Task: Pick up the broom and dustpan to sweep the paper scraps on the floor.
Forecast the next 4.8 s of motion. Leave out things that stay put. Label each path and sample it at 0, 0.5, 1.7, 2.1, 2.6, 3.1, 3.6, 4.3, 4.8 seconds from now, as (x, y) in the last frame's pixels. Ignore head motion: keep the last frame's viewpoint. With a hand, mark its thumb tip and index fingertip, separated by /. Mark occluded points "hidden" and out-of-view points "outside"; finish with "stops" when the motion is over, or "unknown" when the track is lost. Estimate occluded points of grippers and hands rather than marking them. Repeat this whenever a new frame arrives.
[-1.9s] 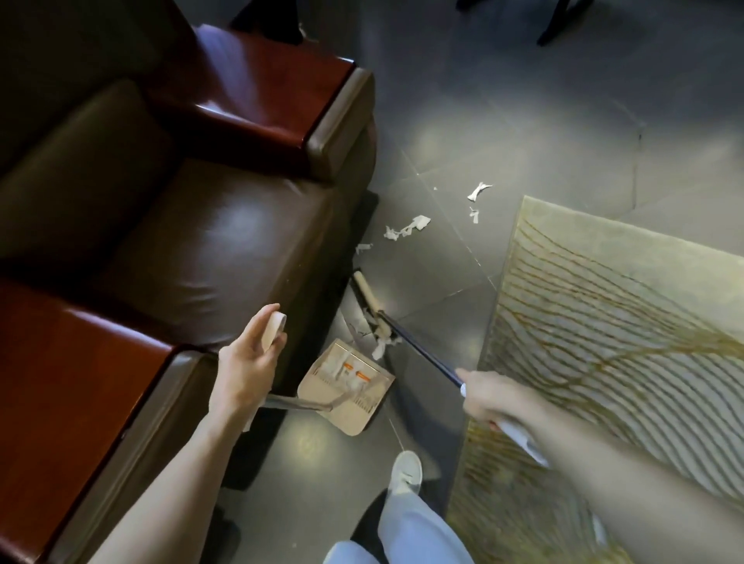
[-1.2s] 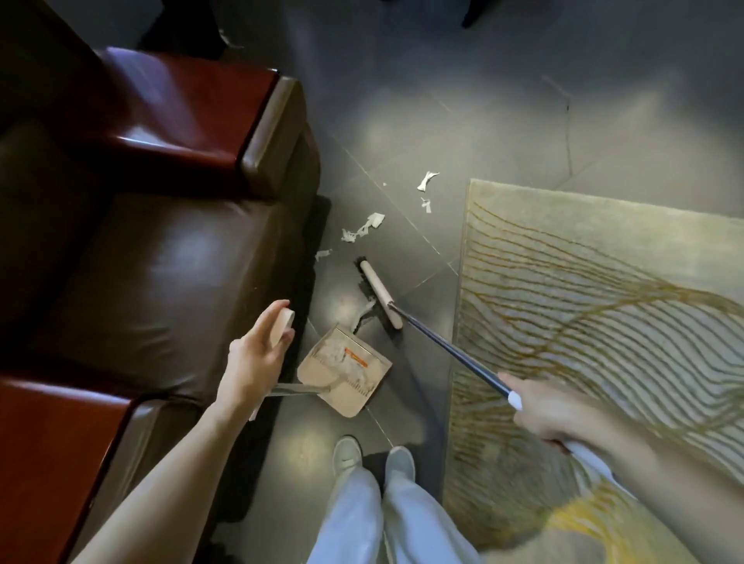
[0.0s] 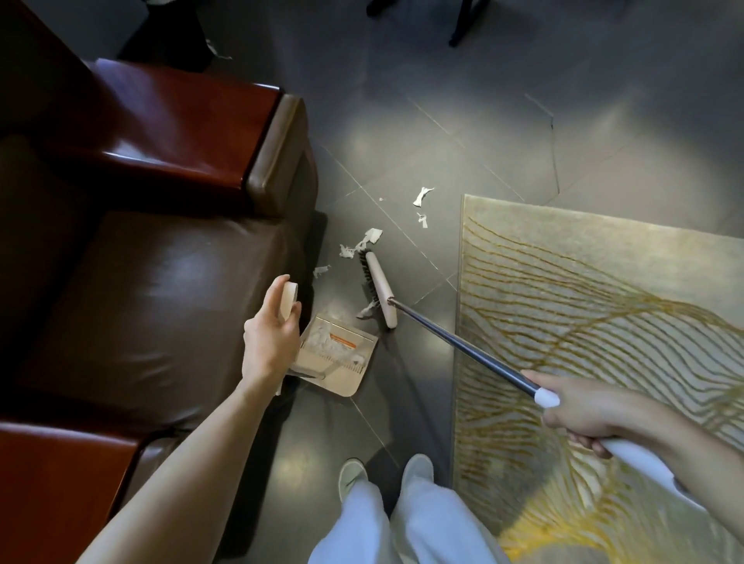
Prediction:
long-handled broom: (448, 337) (428, 209) (379, 204) (386, 216) (446, 165) (468, 118) (447, 167) (430, 126) (436, 180)
beige long-handled dustpan: (334, 356) (358, 268) (332, 212) (322, 211) (369, 171) (401, 146) (389, 152) (382, 155) (384, 161)
cluster of torn white paper: (362, 243) (362, 243) (334, 258) hidden hidden hidden hidden hidden hidden
bone-shaped white paper scrap: (422, 195) (422, 195) (422, 195) (422, 195) (422, 195) (442, 91) (416, 121) (408, 114) hidden
left hand: (295, 301)/(286, 274) (308, 228)/(295, 207) (280, 186)/(272, 170) (283, 174)/(277, 153) (339, 138)/(336, 118) (365, 131)/(359, 114) (358, 140)/(355, 114) (348, 151)/(340, 128) (358, 130)/(354, 105)
right hand: (549, 413)/(516, 365) (485, 240)/(469, 223) (424, 224)/(408, 215) (450, 238)/(436, 222) (506, 202)/(493, 186) (513, 139)/(498, 142) (503, 181)/(486, 174) (477, 142)/(466, 146) (503, 184)/(475, 182)

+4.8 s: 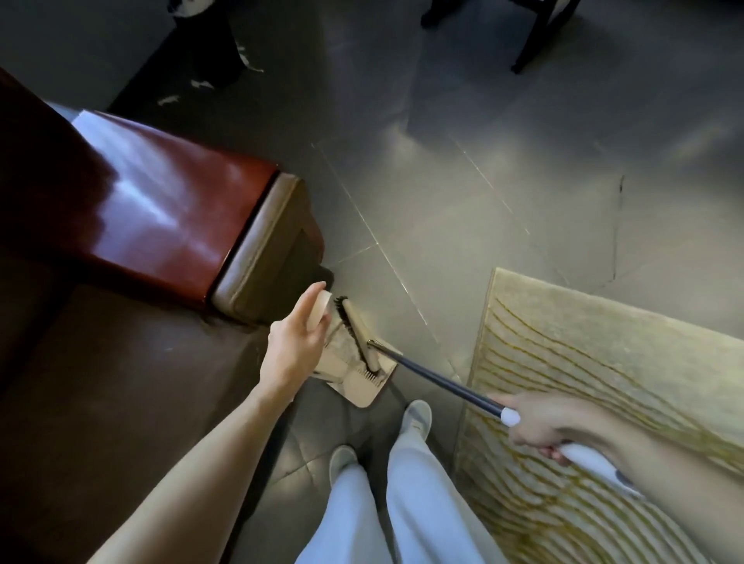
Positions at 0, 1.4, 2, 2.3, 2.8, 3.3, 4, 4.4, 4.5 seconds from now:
long-handled broom: (430, 376) (513, 153) (436, 22) outside (337, 0) outside outside outside outside
beige long-handled dustpan: (353, 365) (433, 149) (403, 37) (370, 1) outside outside outside outside outside
left hand: (326, 310)/(324, 279) (400, 105)/(392, 87) (354, 8)/outside outside outside outside outside outside outside
right hand: (519, 427)/(484, 386) (574, 193)/(548, 182) (500, 33)/(471, 38) outside outside/(361, 6) outside outside outside outside

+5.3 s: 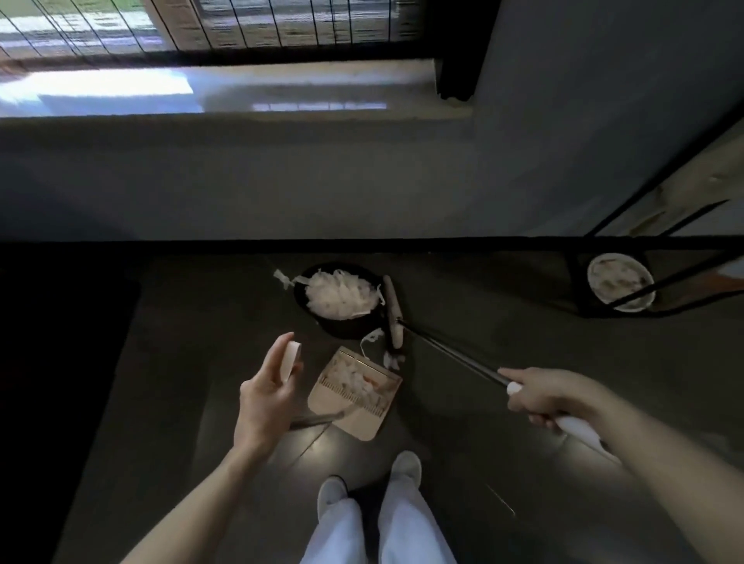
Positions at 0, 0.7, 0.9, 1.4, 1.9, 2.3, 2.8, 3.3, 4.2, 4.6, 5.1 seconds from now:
long-handled broom: (451, 351) (471, 279) (453, 294) (427, 361) (433, 326) (391, 416) (403, 468) (364, 448) (363, 536) outside (257, 536)
beige long-handled dustpan: (353, 393) (383, 360) (385, 361) (331, 394) (284, 420) (261, 462) (219, 517) (245, 494) (249, 520) (246, 528) (147, 511)
thin curled paper strip: (371, 338) (371, 338) (371, 338) (371, 338) (371, 338) (371, 338) (371, 338) (307, 389) (313, 459) hidden hidden
left hand: (299, 364)/(296, 336) (327, 340)/(322, 317) (318, 343)/(318, 318) (273, 376)/(270, 351) (237, 405)/(233, 375) (225, 417)/(225, 390) (198, 452)/(199, 422) (221, 430)/(221, 401) (233, 439)/(238, 407) (197, 464)/(197, 433) (77, 461)/(60, 432)
right hand: (517, 403)/(499, 368) (522, 324)/(501, 294) (500, 335)/(482, 307) (483, 406)/(465, 372) (489, 373)/(474, 337) (435, 478)/(429, 436) outside/(449, 514) (385, 524)/(396, 480) outside outside outside

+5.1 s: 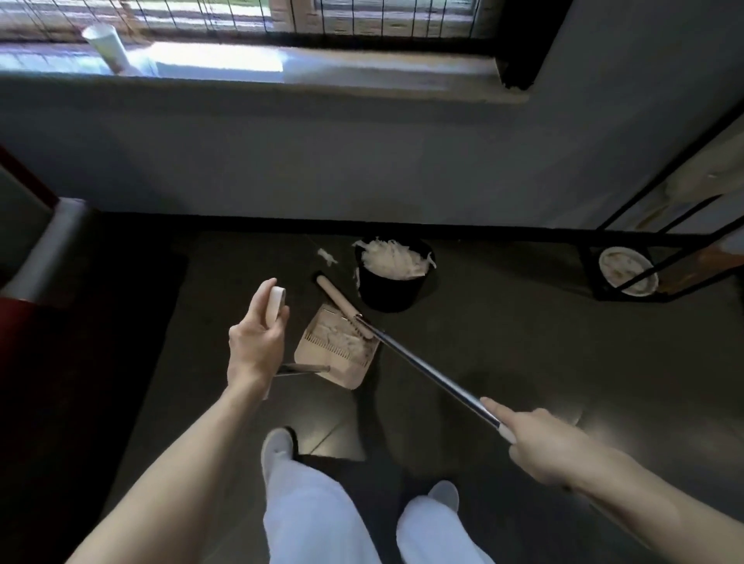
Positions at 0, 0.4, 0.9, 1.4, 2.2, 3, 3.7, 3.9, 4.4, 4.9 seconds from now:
long-handled broom: (424, 369) (303, 270) (311, 223) (287, 229) (210, 243) (190, 284) (248, 347) (284, 354) (300, 359) (274, 323)
beige long-handled dustpan: (336, 348) (219, 276) (217, 222) (197, 204) (168, 205) (116, 219) (139, 172) (207, 182) (238, 196) (208, 185)
twisted white paper scrap: (327, 257) (327, 257) (327, 257) (237, 194) hidden hidden hidden hidden hidden hidden
left hand: (284, 304)/(275, 278) (192, 238)/(187, 210) (196, 182)/(197, 159) (177, 169)/(182, 147) (172, 161)/(178, 142) (74, 169)/(67, 137) (134, 216)/(156, 179) (180, 270)/(212, 248) (163, 306)/(184, 301) (120, 329)/(172, 313)
right hand: (516, 436)/(479, 389) (355, 332)/(345, 297) (333, 269)/(332, 249) (307, 271)/(312, 253) (218, 287)/(233, 267) (172, 407)/(210, 342) (184, 552)/(265, 458) (217, 526)/(289, 444) (234, 494)/(294, 436) (217, 434)/(271, 388)

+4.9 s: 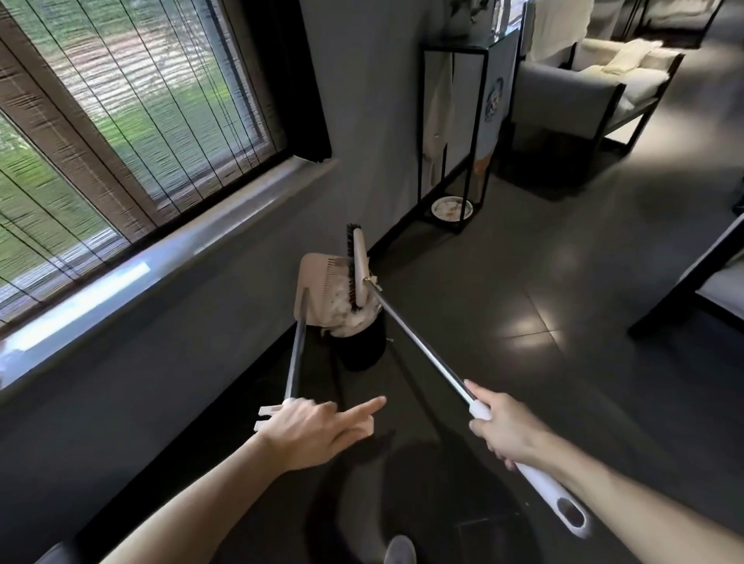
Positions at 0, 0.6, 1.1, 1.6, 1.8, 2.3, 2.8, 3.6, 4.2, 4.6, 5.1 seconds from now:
long-handled broom: (418, 342) (443, 364) (440, 367) (419, 373) (433, 377) (426, 357) (437, 366) (425, 362) (424, 356) (418, 357) (441, 357)
beige long-handled dustpan: (325, 291) (341, 298) (338, 296) (341, 291) (352, 293) (337, 271) (350, 284) (361, 271) (342, 281) (348, 276) (348, 264)
left hand: (363, 436)/(380, 387) (372, 458)/(359, 420) (359, 466)/(331, 434) (367, 466)/(340, 432) (369, 458)/(340, 427) (356, 451)/(327, 413) (395, 444)/(365, 421) (373, 435)/(346, 406) (366, 448)/(339, 411) (388, 418)/(355, 389) (383, 425)/(349, 386)
right hand: (476, 423)/(460, 375) (506, 456)/(489, 402) (492, 462)/(481, 407) (455, 464)/(451, 414) (460, 459)/(457, 411) (456, 443)/(453, 396) (473, 451)/(468, 402) (449, 435)/(447, 394) (456, 445)/(454, 396) (440, 439)/(436, 392) (469, 441)/(463, 393)

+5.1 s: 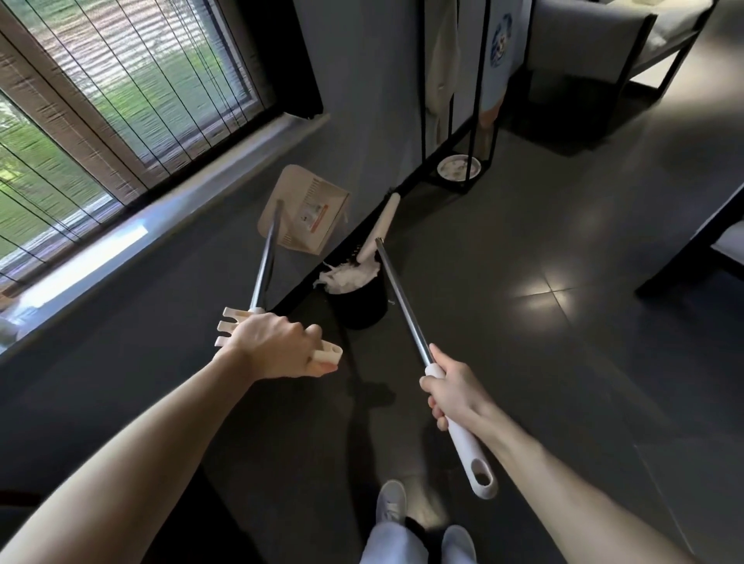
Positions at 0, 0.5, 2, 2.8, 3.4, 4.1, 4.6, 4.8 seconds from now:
long-handled broom: (405, 303) (415, 308) (451, 248) (466, 267) (442, 323) (387, 361) (348, 319) (327, 297)
beige long-handled dustpan: (303, 209) (265, 279) (424, 286) (420, 296) (407, 316) (335, 365) (296, 333) (269, 317)
left hand: (336, 363)/(312, 331) (285, 382)/(251, 372) (382, 253)/(387, 286) (379, 264)/(383, 297) (373, 277)/(378, 306) (292, 326)/(301, 362) (244, 305)/(245, 338) (222, 292)/(219, 324)
right hand: (426, 382)/(427, 338) (442, 388)/(445, 340) (483, 279)/(474, 260) (520, 276)/(498, 268) (489, 336)/(467, 328) (439, 380)/(417, 365) (400, 328)/(377, 318) (366, 313)/(354, 299)

